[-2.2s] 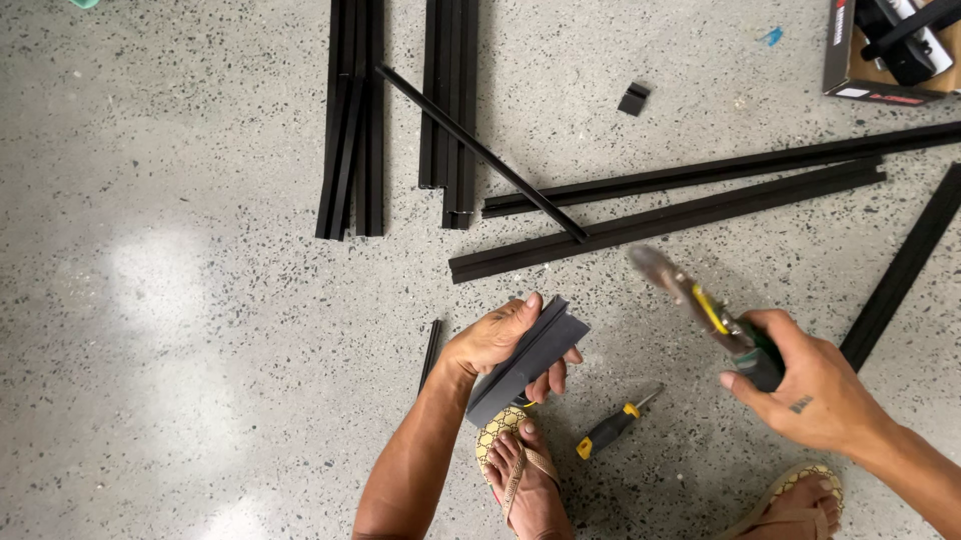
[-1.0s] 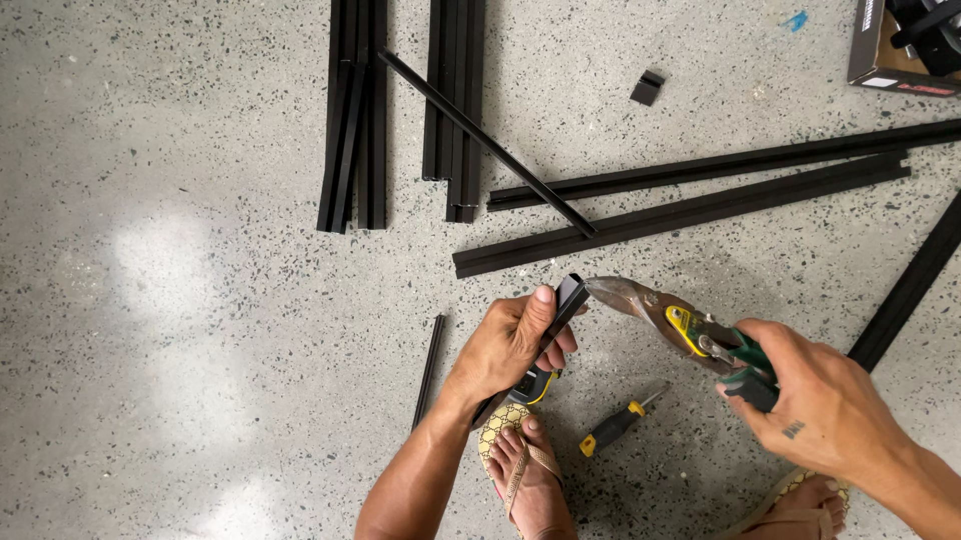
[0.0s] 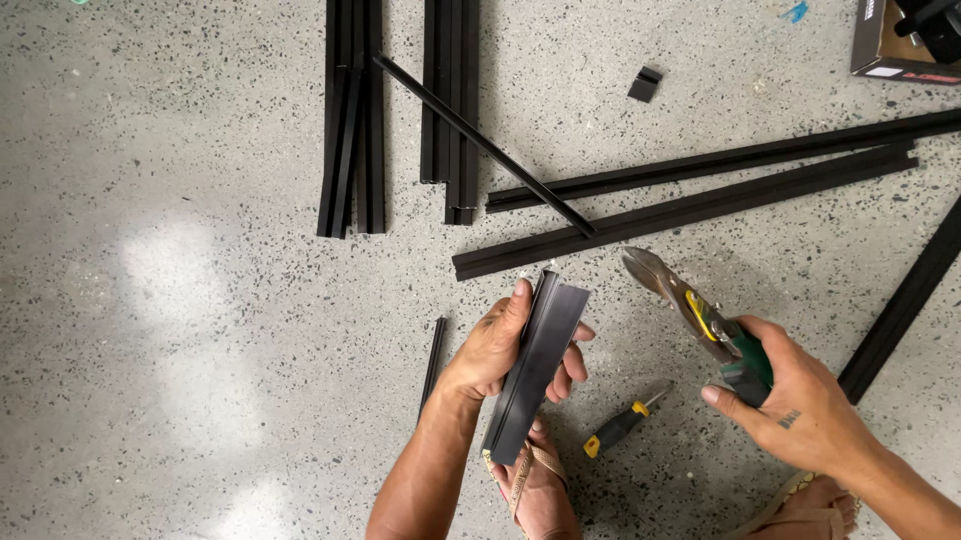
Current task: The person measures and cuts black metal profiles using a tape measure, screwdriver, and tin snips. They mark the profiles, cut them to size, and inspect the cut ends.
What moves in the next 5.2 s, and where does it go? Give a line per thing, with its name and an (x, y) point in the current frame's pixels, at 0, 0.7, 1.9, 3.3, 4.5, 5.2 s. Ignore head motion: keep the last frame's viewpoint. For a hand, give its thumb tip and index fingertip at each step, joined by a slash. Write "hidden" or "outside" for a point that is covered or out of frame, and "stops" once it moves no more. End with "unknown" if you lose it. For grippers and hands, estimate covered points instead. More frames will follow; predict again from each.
short black metal profile: (536, 366) (524, 387) (532, 325) (497, 335) (470, 345) (454, 361)
green-handled tin snips: (703, 321) (680, 347) (696, 346) (713, 358) (721, 348) (708, 358)
left hand: (516, 283)/(578, 334) (508, 287)/(552, 342) (523, 356)/(555, 300) (565, 400)/(572, 322) (564, 382)/(537, 298) (567, 369)/(537, 296)
right hand: (699, 392)/(735, 320) (684, 413)/(715, 330) (697, 423)/(720, 346) (731, 406)/(739, 355) (744, 428)/(775, 341) (754, 441)/(792, 359)

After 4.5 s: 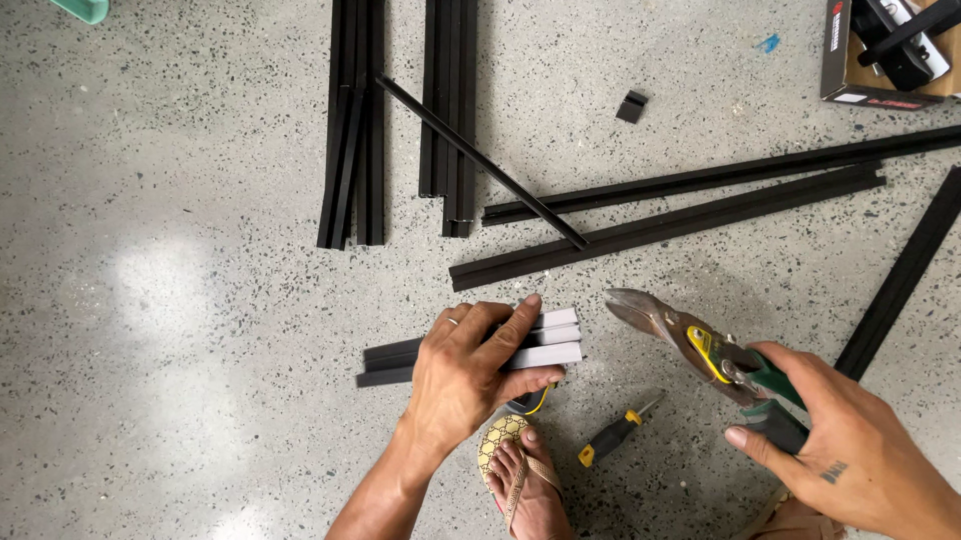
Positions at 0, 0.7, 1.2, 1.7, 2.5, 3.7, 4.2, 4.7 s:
short black metal profile: (468, 349) (453, 365) (450, 368) (446, 372) (436, 361) (501, 353) (490, 334) (510, 326)
left hand: (559, 385)/(533, 303) (562, 373)/(533, 301) (563, 375)/(539, 306) (562, 375)/(541, 306) (555, 377)/(541, 313) (509, 392)/(526, 327) (555, 385)/(556, 319) (570, 361)/(582, 343)
right hand: (733, 432)/(759, 347) (743, 443)/(775, 364) (754, 448)/(775, 358) (762, 448)/(780, 354) (790, 422)/(772, 347) (706, 397)/(742, 343) (640, 390)/(625, 343) (593, 392)/(598, 359)

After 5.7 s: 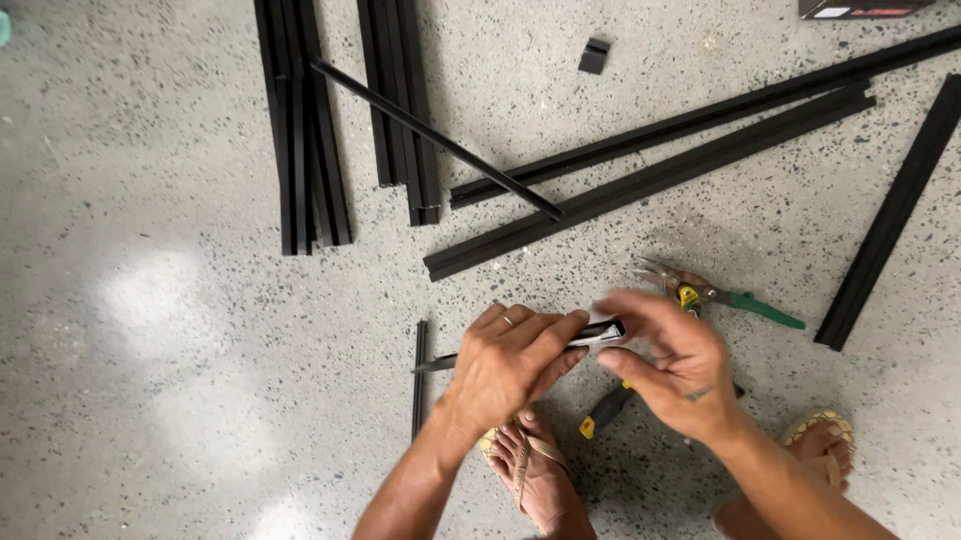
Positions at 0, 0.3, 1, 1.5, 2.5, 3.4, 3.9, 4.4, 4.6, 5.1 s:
short black metal profile: (526, 348) (535, 317) (521, 312) (512, 307) (511, 294) (503, 298) (496, 297) (450, 344) (517, 387) (537, 320)
green-handled tin snips: (692, 297) (692, 297) (707, 300) (652, 350) (644, 336) (619, 358) (654, 318) (688, 304) stops
left hand: (582, 354)/(576, 316) (568, 320)/(556, 269) (533, 307)/(528, 262) (533, 309)/(493, 269) (516, 313)/(492, 264) (503, 305)/(480, 264) (517, 297)/(473, 261) (490, 325)/(471, 321) (593, 396)/(577, 386) (554, 347)/(534, 324)
right hand: (613, 357)/(615, 309) (652, 355)/(720, 275) (731, 364)/(737, 306) (691, 399)/(695, 323) (710, 391)/(699, 307) (638, 421)/(642, 367) (662, 385)/(682, 321) (684, 350)/(709, 280) (622, 390)/(609, 346) (620, 361)/(616, 357)

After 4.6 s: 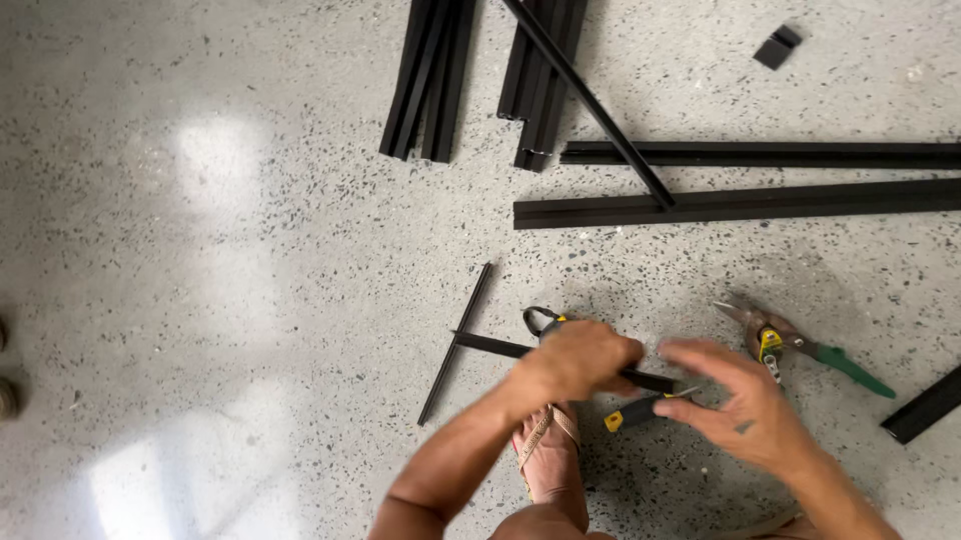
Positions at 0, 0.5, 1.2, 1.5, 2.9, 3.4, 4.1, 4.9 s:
short black metal profile: (562, 360) (602, 303) (413, 283) (531, 247) outside outside outside outside
short black metal profile: (455, 343) (455, 343) (507, 297) (661, 293) outside outside outside outside
left hand: (636, 395)/(623, 380) (618, 335)/(602, 306) (417, 297)/(432, 278) (551, 288)/(547, 259) outside outside outside outside
right hand: (668, 400)/(670, 354) (669, 371)/(665, 367) (501, 310)/(475, 310) (715, 280)/(640, 282) outside outside outside outside

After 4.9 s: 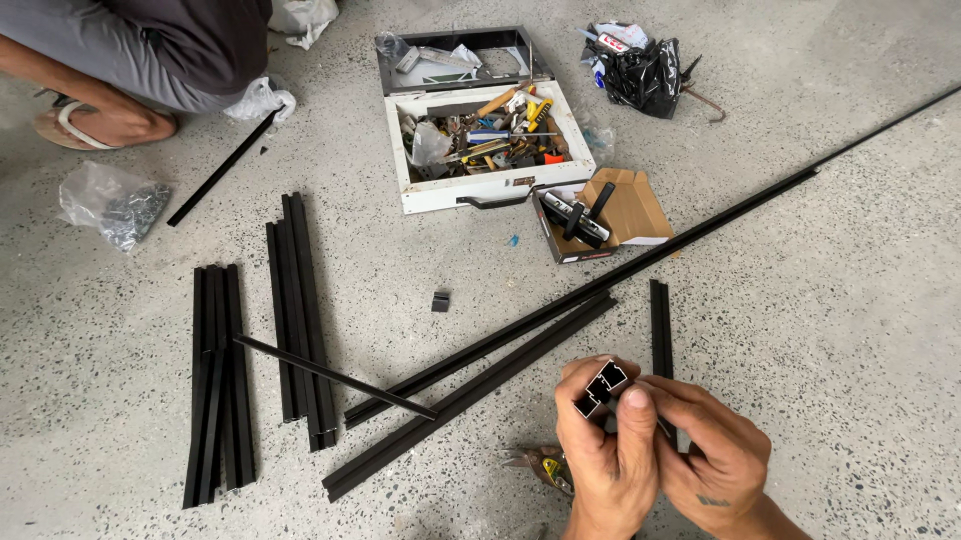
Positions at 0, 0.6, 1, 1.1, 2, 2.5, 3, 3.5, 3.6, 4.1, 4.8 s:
short black metal profile: (592, 402) (591, 402) (574, 412) (591, 418) (578, 399) (605, 413) (535, 367) (596, 380) (617, 385) (674, 379) (662, 379)
short black metal profile: (611, 381) (610, 381) (601, 399) (623, 408) (606, 395) (640, 409) (556, 346) (618, 375) (634, 379) (689, 375) (694, 392)
left hand: (639, 392)/(612, 366) (638, 386)/(613, 369) (639, 406)/(616, 386) (657, 415)/(630, 391) (640, 409)/(623, 384) (674, 418)/(645, 394) (398, 366)/(413, 356) (442, 365)/(438, 339) (468, 367)/(459, 335) (652, 398)/(637, 375) (643, 390)/(649, 365)
right hand: (640, 408)/(650, 383) (638, 406)/(643, 381) (638, 422)/(637, 397) (643, 422)/(636, 392) (626, 413)/(626, 388) (621, 408)/(612, 363) (666, 377)/(702, 309) (636, 392)/(642, 367) (651, 400)/(655, 376) (666, 396)/(668, 356) (648, 396)/(651, 367)

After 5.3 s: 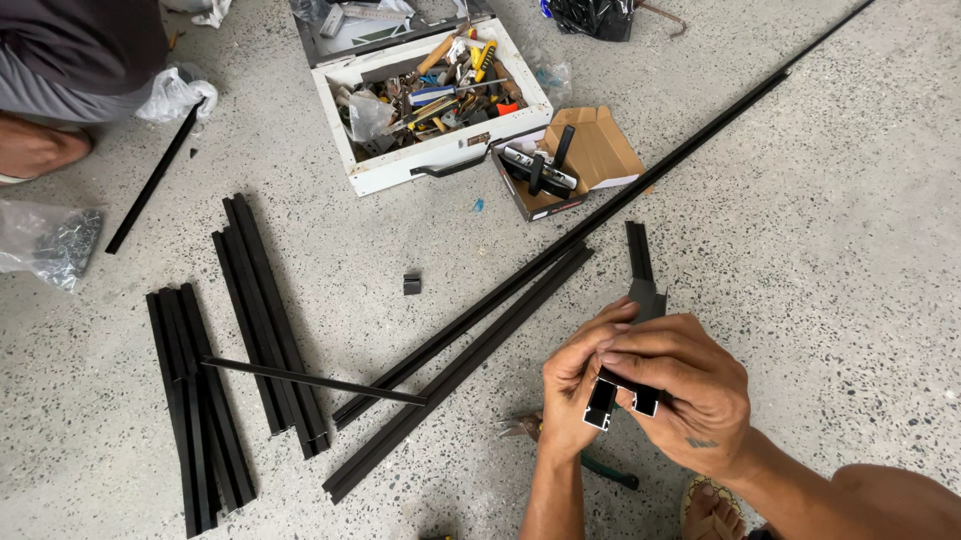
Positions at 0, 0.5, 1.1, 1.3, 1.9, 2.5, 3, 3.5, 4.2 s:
short black metal profile: (638, 382) (646, 368) (613, 354) (609, 362) (530, 373) (489, 362) (462, 369) (508, 374) (584, 369)
short black metal profile: (604, 397) (619, 342) (606, 381) (595, 396) (513, 390) (473, 381) (463, 338) (508, 346) (577, 343)
black and yellow screwdriver: (534, 515) (534, 515) (534, 515) (534, 515) (534, 515) (534, 515) (534, 515) (552, 478) (701, 497)
left hand: (611, 349)/(625, 326) (611, 357)/(620, 333) (569, 365)/(634, 338) (551, 352)/(626, 329) (447, 340)/(487, 322) (403, 328)/(452, 301) (500, 352)/(460, 325) (544, 367)/(519, 311) (603, 396)/(585, 319)
right hand: (610, 388)/(610, 358) (604, 372)/(621, 331) (591, 389)/(629, 301) (602, 383)/(630, 303) (614, 424)/(586, 398) (589, 458)/(567, 431) (564, 538)/(534, 530) (589, 498)/(591, 463) (682, 395)/(711, 364)

